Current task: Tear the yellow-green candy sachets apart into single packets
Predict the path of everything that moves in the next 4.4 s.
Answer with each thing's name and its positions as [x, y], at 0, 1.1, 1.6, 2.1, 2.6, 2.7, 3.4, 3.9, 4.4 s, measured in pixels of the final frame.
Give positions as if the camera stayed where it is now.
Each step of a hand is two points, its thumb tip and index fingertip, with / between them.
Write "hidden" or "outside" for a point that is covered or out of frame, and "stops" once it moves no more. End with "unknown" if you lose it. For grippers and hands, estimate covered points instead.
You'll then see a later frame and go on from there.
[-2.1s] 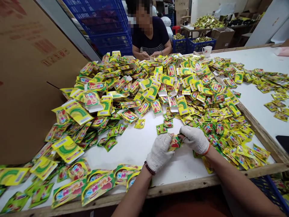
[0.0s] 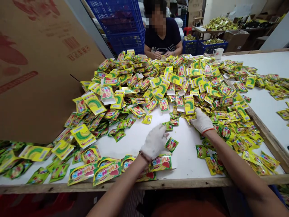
yellow-green candy carton: [164, 105] [164, 105] [173, 110] [181, 115] [182, 132] [185, 133] [186, 134] [191, 135] [185, 138]
bunch of small yellow sachets: [191, 119] [186, 131] [196, 121] [200, 118] [193, 129] [195, 131] [192, 133] hidden hidden
left hand: [166, 135]/[167, 134] [187, 129]/[186, 132] [178, 107]/[183, 105] [179, 121]/[182, 113] [179, 135]/[180, 129] [180, 137]/[183, 128] [181, 139]/[184, 128] [184, 139]/[187, 130] [178, 139]/[182, 131]
right hand: [191, 119]/[194, 113] [187, 131]/[184, 125] [195, 121]/[194, 119] [199, 117]/[197, 114] [194, 129]/[191, 127] [194, 130]/[190, 130] [192, 132]/[193, 134] [196, 134]/[198, 135] [185, 149]/[183, 146]

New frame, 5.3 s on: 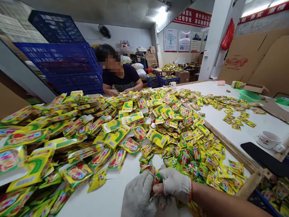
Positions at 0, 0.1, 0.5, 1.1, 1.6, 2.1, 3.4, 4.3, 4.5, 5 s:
right hand: [151, 195]/[154, 195] [152, 195]/[153, 197] [151, 197]/[154, 199] [150, 198]/[155, 197] [150, 199]/[153, 200] [150, 200]/[152, 201] [150, 202]/[153, 201] [149, 202]/[154, 199] [149, 202]/[155, 198] [151, 200]/[152, 202]

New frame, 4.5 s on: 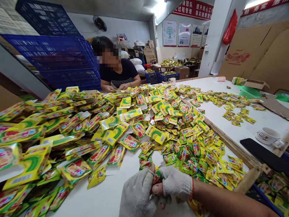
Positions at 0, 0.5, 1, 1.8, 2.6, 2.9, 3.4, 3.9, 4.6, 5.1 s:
yellow-green candy carton: [157, 176] [157, 176] [152, 180] outside outside stops
yellow-green candy carton: [156, 134] [156, 134] [156, 134] [156, 134] [156, 134] [156, 134] [156, 134] [156, 134] [156, 139] [151, 168]
bunch of small yellow sachets: hidden hidden hidden hidden [149, 151] [148, 153] [161, 154] [159, 162] [174, 142] [167, 154]
left hand: [151, 184]/[155, 167] [151, 184]/[155, 168] [154, 185]/[150, 168] outside [102, 168]/[106, 168] [142, 162]/[135, 169] [155, 159]/[157, 155] [163, 163]/[159, 167] [162, 145]/[157, 132] [158, 174]/[147, 153]
right hand: [149, 199]/[155, 194] [150, 196]/[152, 197] [158, 168]/[161, 170] [154, 159]/[156, 153] [149, 149]/[149, 144] [153, 153]/[151, 148] [164, 152]/[166, 150] [160, 163]/[159, 156] [175, 137]/[171, 137] [165, 157]/[162, 155]

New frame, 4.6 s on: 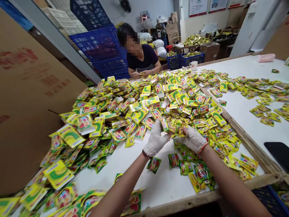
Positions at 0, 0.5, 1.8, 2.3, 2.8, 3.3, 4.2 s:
yellow-green candy carton: [167, 125] [160, 147] [163, 151] [165, 152] [166, 152] [169, 155] [160, 189]
bunch of small yellow sachets: [182, 131] [173, 139] [172, 140] [170, 146] [172, 146] hidden hidden
left hand: [171, 131]/[167, 120] [163, 152]/[158, 135] [163, 157]/[158, 143] [163, 159]/[163, 146] [163, 158]/[162, 144] [164, 160]/[166, 145] [172, 152]/[172, 149]
right hand: [182, 126]/[179, 126] [171, 141]/[169, 139] [170, 137]/[171, 137] [170, 143]/[172, 144] [173, 147]/[169, 148] [173, 156]/[171, 159] [173, 133]/[171, 126]

